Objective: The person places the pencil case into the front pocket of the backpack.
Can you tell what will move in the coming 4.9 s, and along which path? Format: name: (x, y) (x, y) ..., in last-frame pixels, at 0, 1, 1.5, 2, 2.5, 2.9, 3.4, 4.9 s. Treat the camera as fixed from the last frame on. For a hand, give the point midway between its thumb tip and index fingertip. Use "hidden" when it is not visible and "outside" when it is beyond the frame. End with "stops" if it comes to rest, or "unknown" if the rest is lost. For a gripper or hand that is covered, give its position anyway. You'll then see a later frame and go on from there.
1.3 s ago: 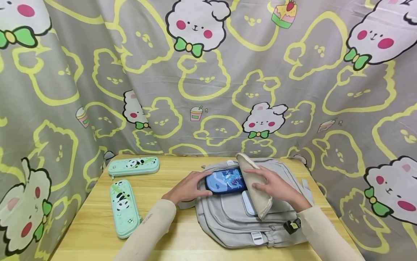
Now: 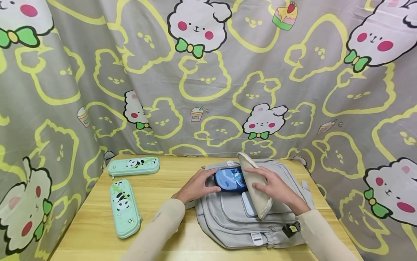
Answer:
left hand: (220, 180) (230, 180) (233, 180) (236, 180) (237, 180) (238, 180) (238, 181) (209, 182)

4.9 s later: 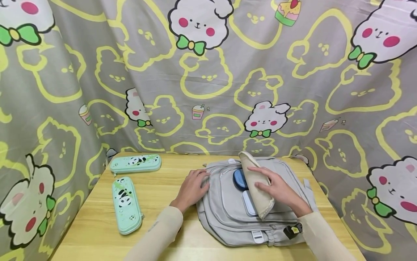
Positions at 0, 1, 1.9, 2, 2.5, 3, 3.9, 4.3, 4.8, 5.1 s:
mint green panda pencil case: (127, 204) (127, 204) (127, 204) (127, 204) (127, 204) (127, 204) (129, 203) (134, 200) (147, 196) (154, 194)
left hand: (210, 180) (190, 185) (173, 190) (170, 192) (151, 197) (140, 203) (140, 205) (143, 206) (151, 208) (155, 207)

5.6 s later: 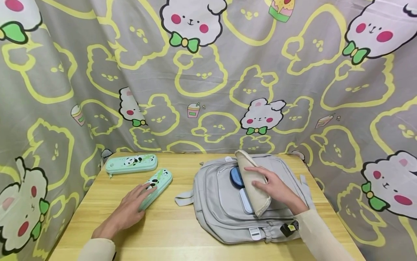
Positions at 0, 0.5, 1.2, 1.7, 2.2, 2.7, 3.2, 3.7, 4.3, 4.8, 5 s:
mint green panda pencil case: (152, 191) (152, 191) (151, 192) (151, 191) (152, 187) (163, 188) (175, 188) (186, 188) (198, 191) (206, 191) (209, 192)
left hand: (148, 200) (144, 200) (141, 203) (139, 201) (141, 198) (151, 199) (163, 198) (174, 197) (186, 199) (192, 201) (195, 201)

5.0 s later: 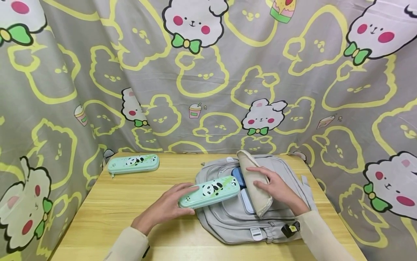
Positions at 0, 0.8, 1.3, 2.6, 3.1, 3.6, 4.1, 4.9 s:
mint green panda pencil case: (210, 192) (219, 195) (221, 197) (229, 193) (235, 195) (240, 194) stops
left hand: (196, 201) (205, 203) (208, 204) (217, 200) (224, 202) (231, 200) (227, 201) (217, 200)

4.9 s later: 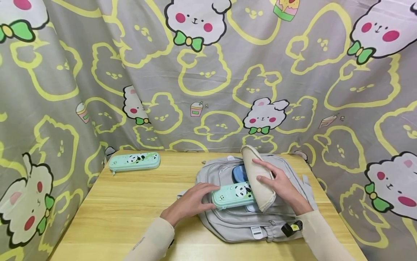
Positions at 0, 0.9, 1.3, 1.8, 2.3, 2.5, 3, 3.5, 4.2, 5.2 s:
left hand: (218, 199) (218, 195) (222, 194) (226, 194) (231, 193) (234, 193) (238, 191) (241, 190) (243, 190) (235, 190)

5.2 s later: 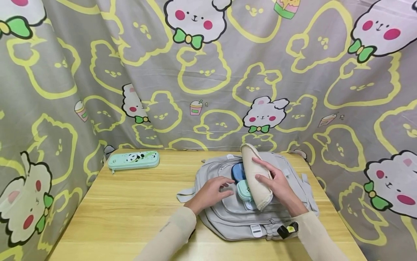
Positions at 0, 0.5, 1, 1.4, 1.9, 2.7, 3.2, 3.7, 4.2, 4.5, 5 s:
left hand: (234, 189) (220, 185) (202, 181) (187, 178) (168, 172) (148, 166) (138, 164) (128, 160) (126, 159) (127, 160) (126, 164)

